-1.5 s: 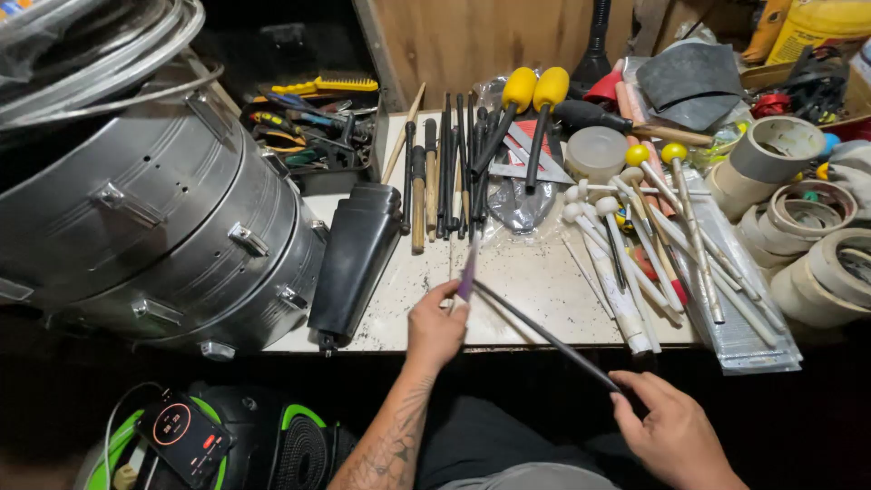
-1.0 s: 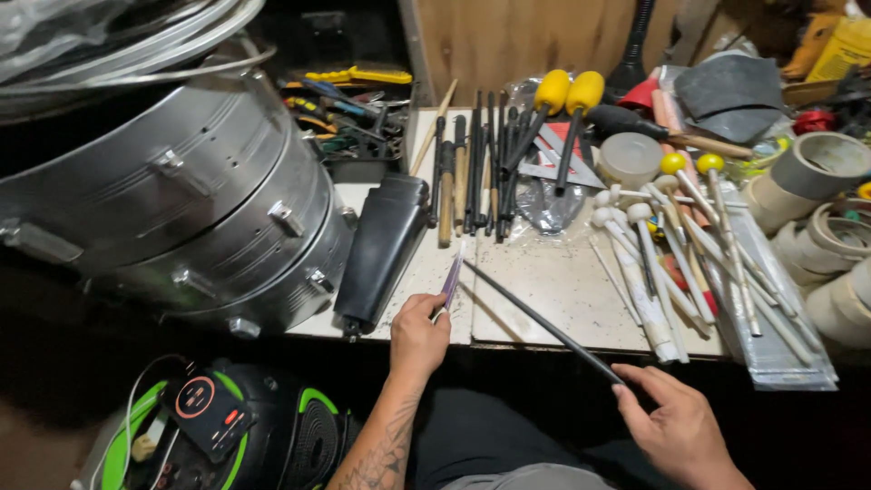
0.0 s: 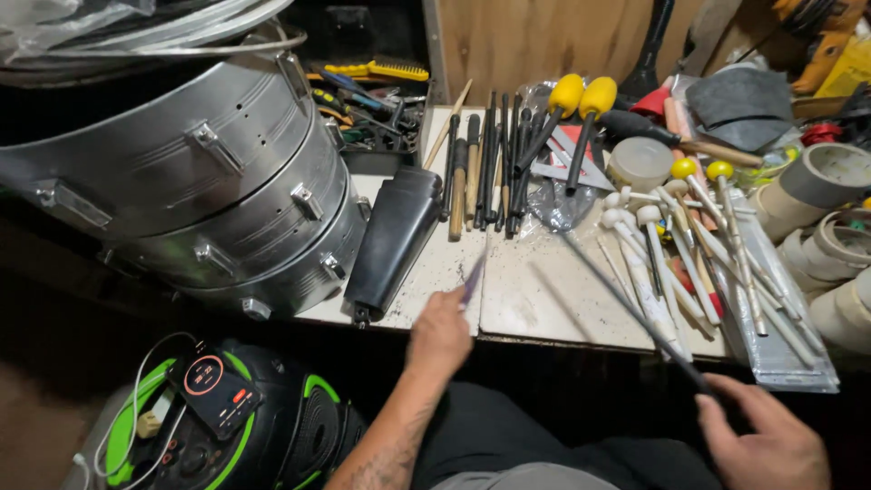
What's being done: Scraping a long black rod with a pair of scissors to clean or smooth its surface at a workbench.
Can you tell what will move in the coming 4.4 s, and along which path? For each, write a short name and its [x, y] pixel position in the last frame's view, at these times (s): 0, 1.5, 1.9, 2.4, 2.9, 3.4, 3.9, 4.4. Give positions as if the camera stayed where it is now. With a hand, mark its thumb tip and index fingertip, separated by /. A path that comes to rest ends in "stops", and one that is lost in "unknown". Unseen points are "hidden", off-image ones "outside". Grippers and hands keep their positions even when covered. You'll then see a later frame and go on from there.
purple-bladed knife with white handle: [470, 284] [449, 299] [461, 295] [435, 303] [442, 298] [442, 279] [448, 273] [455, 270]
long black rod: [637, 316] [616, 341] [564, 334] [537, 334] [547, 320] [554, 372] [547, 367] [566, 342]
left hand: [456, 314]/[463, 288] [444, 331]/[436, 307] [450, 318]/[446, 304] [422, 312]/[431, 307] [428, 310]/[438, 306] [435, 293]/[436, 289] [439, 290]/[428, 270] [443, 292]/[432, 267]
right hand: [707, 395]/[713, 370] [684, 411]/[683, 386] [633, 397]/[630, 378] [606, 402]/[602, 377] [613, 395]/[611, 373] [614, 425]/[609, 402] [638, 424]/[634, 408] [644, 410]/[641, 390]

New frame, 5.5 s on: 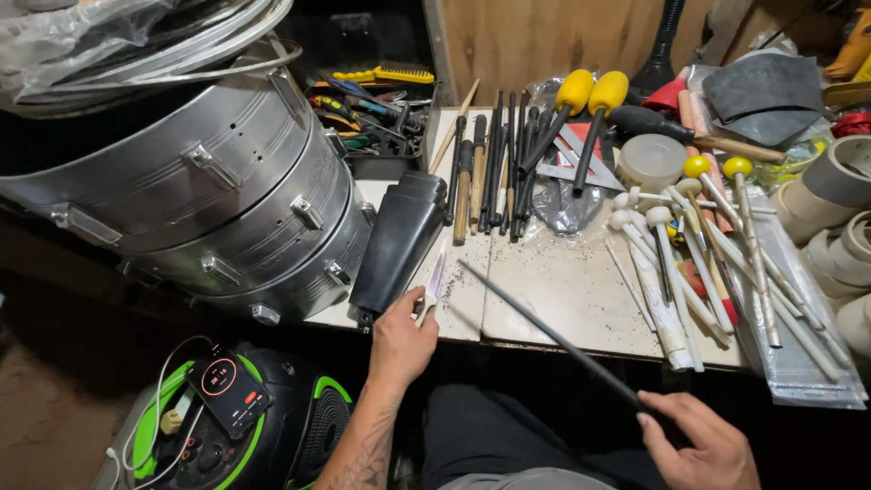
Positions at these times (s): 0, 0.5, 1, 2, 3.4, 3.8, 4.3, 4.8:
purple-bladed knife with white handle: [431, 289] [437, 291] [435, 294] [441, 296] [457, 289] [482, 282] [539, 298] [540, 297]
long black rod: [558, 339] [555, 330] [534, 350] [545, 335] [580, 338] [629, 357] [615, 362] [607, 361]
left hand: [429, 315]/[422, 289] [429, 318]/[419, 296] [425, 322]/[416, 298] [428, 326]/[427, 307] [439, 317]/[449, 297] [473, 305]/[470, 286] [523, 316]/[529, 304] [527, 312]/[530, 302]
right hand: [643, 417]/[640, 395] [633, 409]/[630, 386] [622, 419]/[618, 397] [620, 404]/[617, 382] [671, 415]/[660, 391] [725, 439]/[712, 416] [703, 450]/[691, 426] [701, 451]/[683, 428]

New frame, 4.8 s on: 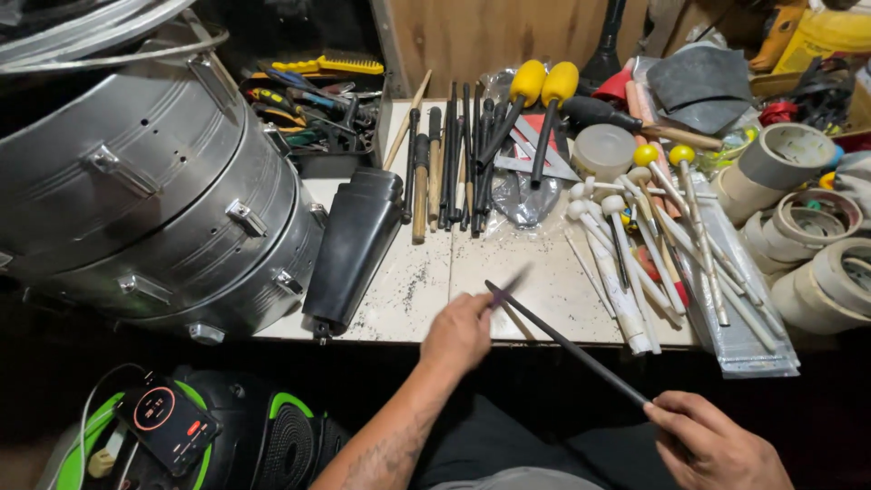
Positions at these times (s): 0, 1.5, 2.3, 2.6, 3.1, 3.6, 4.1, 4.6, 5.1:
purple-bladed knife with white handle: [504, 291] [503, 284] [488, 286] [481, 282] [478, 284] [481, 281] [485, 279] [491, 276] [504, 286]
left hand: [492, 308]/[494, 297] [493, 301]/[490, 289] [469, 303]/[479, 292] [465, 302]/[470, 286] [462, 302]/[471, 290] [467, 302]/[467, 284] [474, 299]/[473, 286] [483, 293]/[481, 283] [494, 302]/[493, 292]
right hand: [664, 429]/[647, 410] [655, 421]/[636, 402] [662, 422]/[642, 404] [666, 418]/[646, 403] [665, 426]/[645, 408] [657, 433]/[645, 401] [649, 424]/[644, 399] stops

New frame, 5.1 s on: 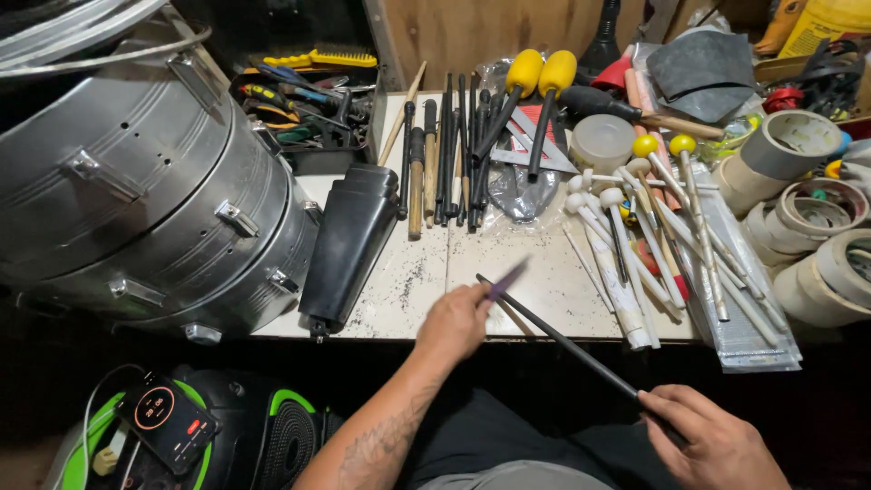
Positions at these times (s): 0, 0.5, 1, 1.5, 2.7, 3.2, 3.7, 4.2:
purple-bladed knife with white handle: [502, 284] [507, 289] [503, 287] [489, 277] [484, 269] [495, 278] [506, 282] [498, 277]
left hand: [492, 301]/[491, 290] [498, 308]/[496, 296] [493, 305]/[495, 299] [482, 296]/[480, 287] [477, 279]/[472, 282] [481, 286]/[477, 292] [499, 298]/[491, 305] [483, 286]/[482, 294]

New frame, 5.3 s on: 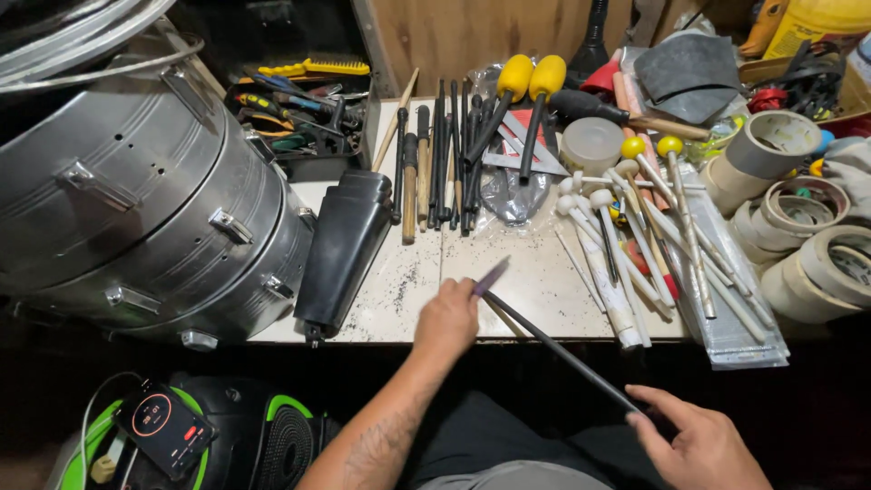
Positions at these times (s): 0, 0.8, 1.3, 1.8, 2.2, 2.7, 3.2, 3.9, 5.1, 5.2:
left hand: [476, 295]/[473, 294] [484, 301]/[483, 299] [470, 290]/[469, 294] [476, 293]/[475, 299] [472, 294]/[471, 299] [470, 300]/[466, 298] [461, 299]/[460, 283] [482, 303]/[481, 292] [493, 301]/[493, 297] [472, 290]/[469, 280]

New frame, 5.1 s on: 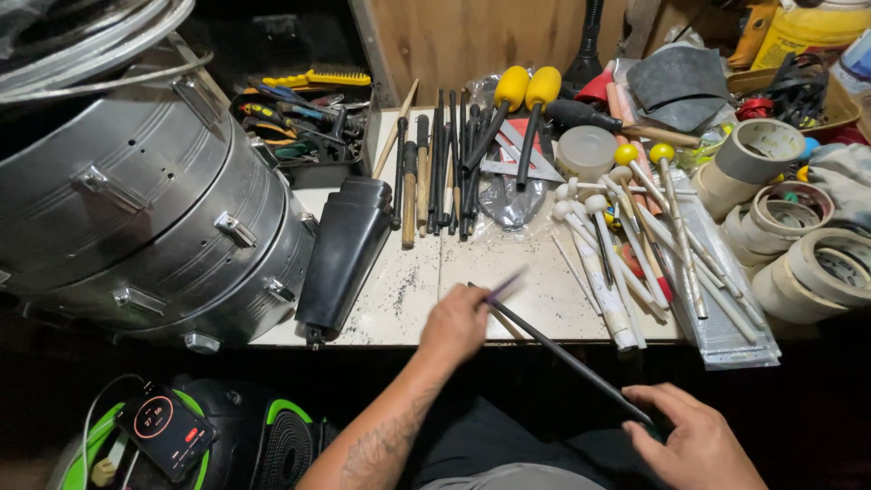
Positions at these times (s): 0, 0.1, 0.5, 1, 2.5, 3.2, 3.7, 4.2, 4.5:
purple-bladed knife with white handle: [498, 291] [475, 279] [483, 280] [482, 281] [498, 290] [495, 282] [511, 289] [494, 281] [489, 279]
left hand: [491, 304]/[491, 300] [470, 293]/[468, 283] [469, 298]/[472, 287] [472, 296]/[471, 293] [488, 305]/[490, 300] [480, 299]/[483, 300] [501, 307]/[499, 305] [479, 299]/[483, 299] [475, 295]/[483, 298]

